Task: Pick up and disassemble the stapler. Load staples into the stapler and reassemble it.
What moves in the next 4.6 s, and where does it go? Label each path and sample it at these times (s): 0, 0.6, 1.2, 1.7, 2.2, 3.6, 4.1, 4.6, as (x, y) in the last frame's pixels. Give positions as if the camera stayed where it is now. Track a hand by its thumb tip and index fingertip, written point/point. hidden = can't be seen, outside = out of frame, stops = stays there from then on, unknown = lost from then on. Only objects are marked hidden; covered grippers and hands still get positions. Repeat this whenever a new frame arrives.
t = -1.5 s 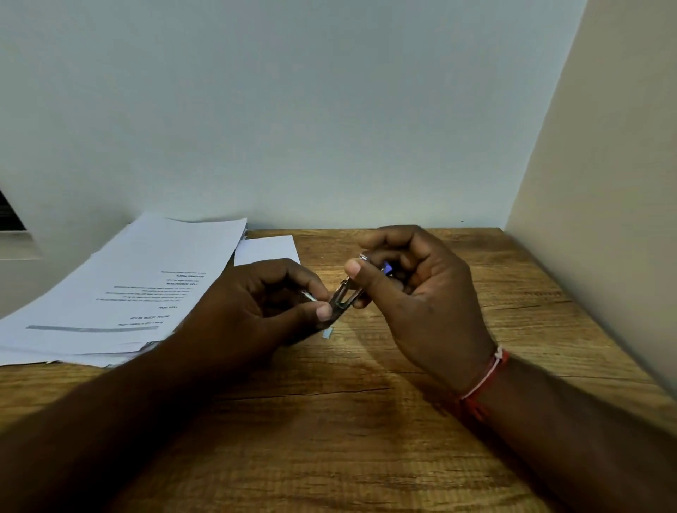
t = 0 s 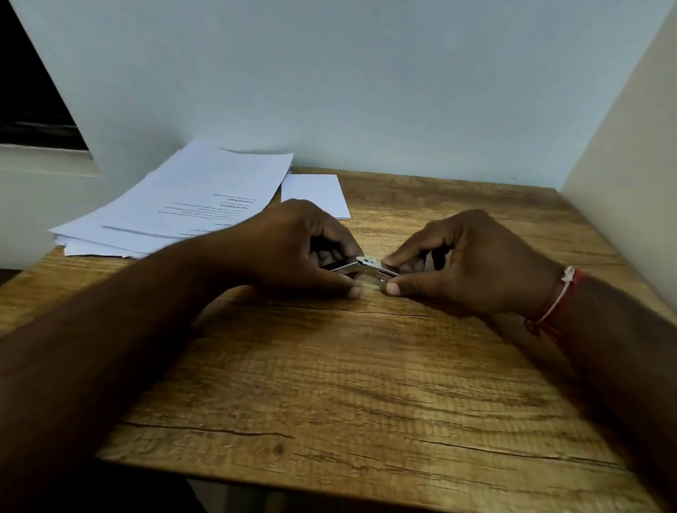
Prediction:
metal stapler with blue tips: (367, 264) (367, 261) (363, 289) (302, 335) stops
short strip of staples: (377, 263) (377, 263) (377, 263) (373, 264) (382, 238) hidden hidden hidden
left hand: (356, 292)/(358, 272) (362, 280)/(359, 261) (362, 291)/(360, 280) (344, 233)/(335, 237) (352, 233)/(352, 224) (335, 179)/(330, 174) (339, 190)/(334, 186) (345, 199)/(340, 197)
right hand: (393, 291)/(387, 264) (396, 287)/(386, 258) (391, 274)/(388, 260) (385, 261)/(380, 253) (391, 235)/(385, 239) (343, 308)/(327, 249) (362, 266)/(380, 206) (373, 338)/(349, 262)

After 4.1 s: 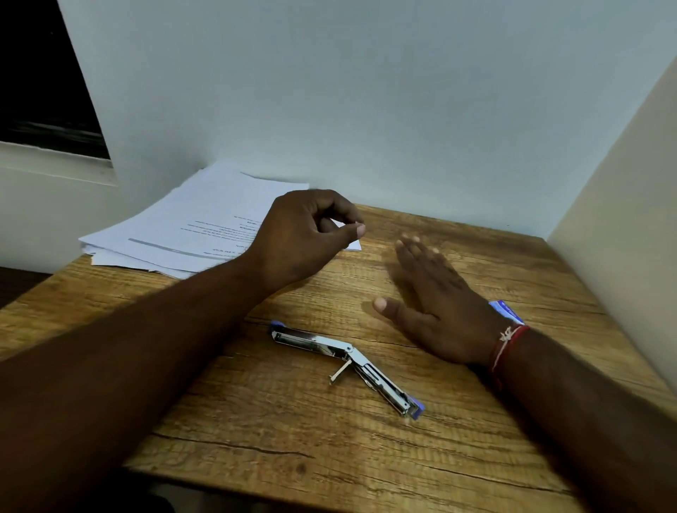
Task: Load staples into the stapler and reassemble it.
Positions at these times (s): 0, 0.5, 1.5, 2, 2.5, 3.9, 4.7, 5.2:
metal stapler with blue tips: (348, 352) (348, 352) (348, 352) (348, 352) (348, 352) (376, 357) (390, 262) (400, 259)
left hand: (359, 228)/(355, 224) (362, 236)/(358, 234) (368, 274)/(369, 268) (370, 276)/(370, 272) (354, 259)/(359, 249) (349, 245)/(353, 244) (388, 270)/(384, 253) (404, 265)/(400, 251)
right hand: (378, 300)/(393, 245) (384, 368)/(366, 295) (366, 238)/(365, 210) (396, 330)/(435, 282) (362, 240)/(395, 221) (396, 351)/(387, 348) (423, 281)/(418, 256) (422, 278)/(421, 257)

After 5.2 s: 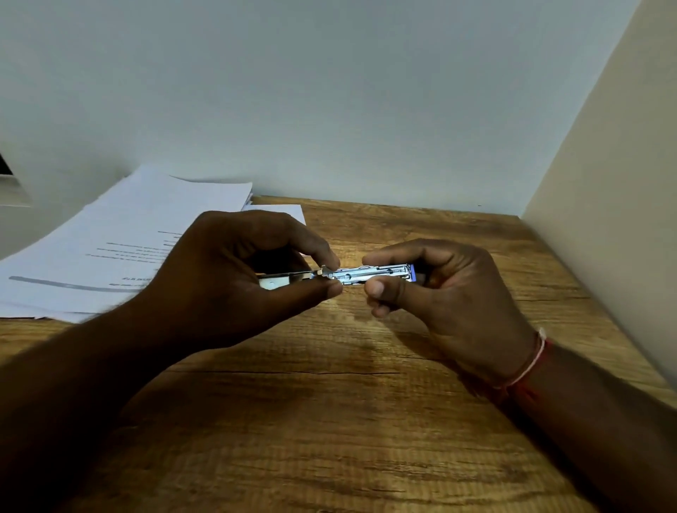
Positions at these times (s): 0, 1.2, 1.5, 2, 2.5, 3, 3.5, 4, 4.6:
metal stapler with blue tips: (336, 276) (342, 302) (335, 288) (337, 304) (334, 298) stops
small blue staple box: (489, 317) (489, 317) (489, 317) (489, 317) (489, 317) (426, 299) (381, 341) (353, 277) (366, 281)
left hand: (340, 286)/(331, 268) (335, 307)/(336, 292) (326, 297)/(325, 278) (328, 308)/(331, 292) (319, 296)/(316, 280) (341, 293)/(330, 224) (374, 344)/(362, 292) (347, 276)/(333, 256) (341, 270)/(337, 277)
right hand: (376, 289)/(373, 263) (346, 330)/(365, 282) (365, 296)/(369, 277) (349, 323)/(358, 301) (493, 344)/(467, 282) (433, 321)/(418, 286) (388, 346)/(364, 320) (328, 325)/(369, 255) (357, 294)/(362, 270)

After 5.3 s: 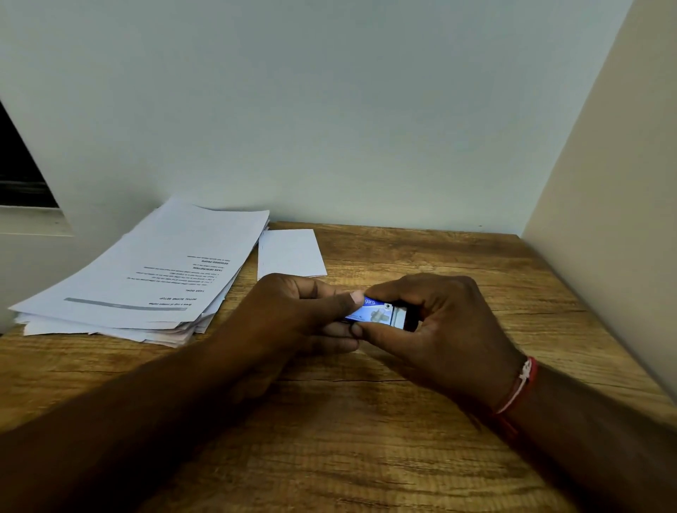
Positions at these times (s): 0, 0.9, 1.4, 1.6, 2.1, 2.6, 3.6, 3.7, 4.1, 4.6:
metal stapler with blue tips: (352, 309) (352, 309) (352, 309) (352, 309) (352, 309) (352, 309) (352, 309) (352, 309) (343, 320) (344, 323)
small blue staple box: (376, 312) (357, 346) stops
short strip of staples: hidden hidden hidden hidden hidden (392, 351) (388, 305) (383, 299) (362, 298) (358, 311)
left hand: (357, 299)/(354, 315) (370, 374)/(360, 337) (367, 364)/(365, 337) (361, 366)/(362, 342) (363, 369)/(358, 343) (369, 368)/(365, 339) (325, 302)/(315, 268) (323, 314)/(318, 268) (343, 323)/(342, 296) (348, 326)/(348, 300)
right hand: (360, 325)/(361, 297) (386, 359)/(375, 330) (392, 329)/(370, 315) (395, 337)/(377, 320) (401, 334)/(388, 322) (391, 364)/(391, 347) (399, 307)/(393, 296) (395, 300)/(389, 291) (372, 297)/(365, 292) (365, 307)/(361, 306)

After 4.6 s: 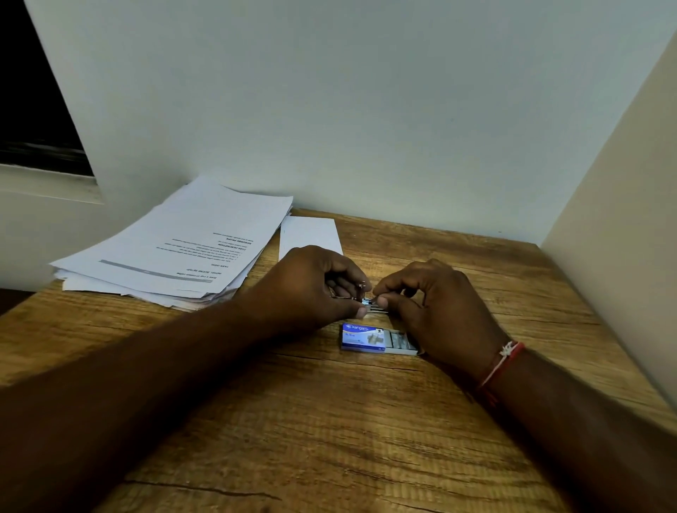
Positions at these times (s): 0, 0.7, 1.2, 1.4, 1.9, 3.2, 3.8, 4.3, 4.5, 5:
metal stapler with blue tips: (366, 306) (365, 307) (371, 308) (372, 308) (370, 305) (388, 307) stops
left hand: (363, 313)/(366, 289) (363, 313)/(366, 289) (363, 313)/(365, 279) (364, 313)/(366, 276) (366, 314)/(365, 279) (291, 225)/(306, 227) (332, 238)/(332, 246) (373, 347)/(379, 311) (370, 356)/(382, 314) (373, 352)/(386, 321)
right hand: (381, 297)/(378, 295) (378, 300)/(375, 298) (387, 309)/(367, 296) (387, 310)/(364, 295) (406, 312)/(386, 300) (358, 273)/(345, 265) (403, 268)/(401, 264) (410, 334)/(401, 307) (411, 333)/(406, 306) (400, 329)/(385, 291)

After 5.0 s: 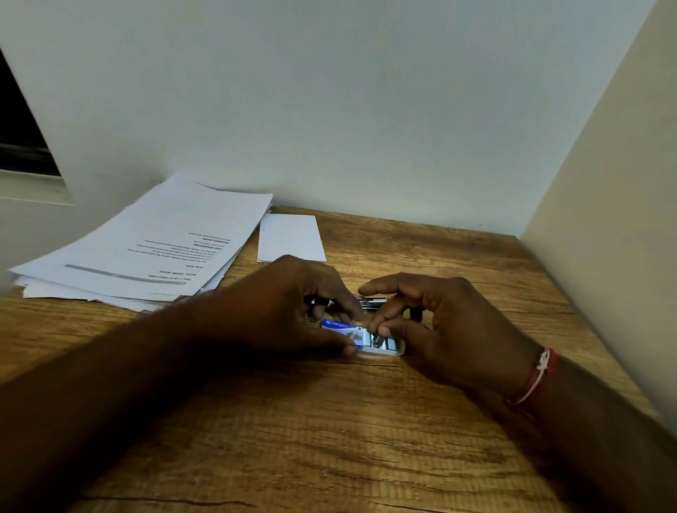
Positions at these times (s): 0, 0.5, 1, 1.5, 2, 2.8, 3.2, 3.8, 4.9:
left hand: (353, 351)/(365, 319) (351, 354)/(360, 316) (349, 355)/(360, 317) (351, 352)/(360, 315) (350, 353)/(361, 315) (348, 352)/(361, 315) (349, 353)/(362, 316) (337, 352)/(348, 322) (326, 339)/(339, 316)
right hand: (380, 326)/(364, 288) (380, 327)/(363, 292) (386, 330)/(366, 294) (390, 336)/(366, 296) (380, 343)/(360, 289) (384, 351)/(365, 290) (388, 338)/(362, 296) (407, 361)/(396, 334) (392, 351)/(388, 340)

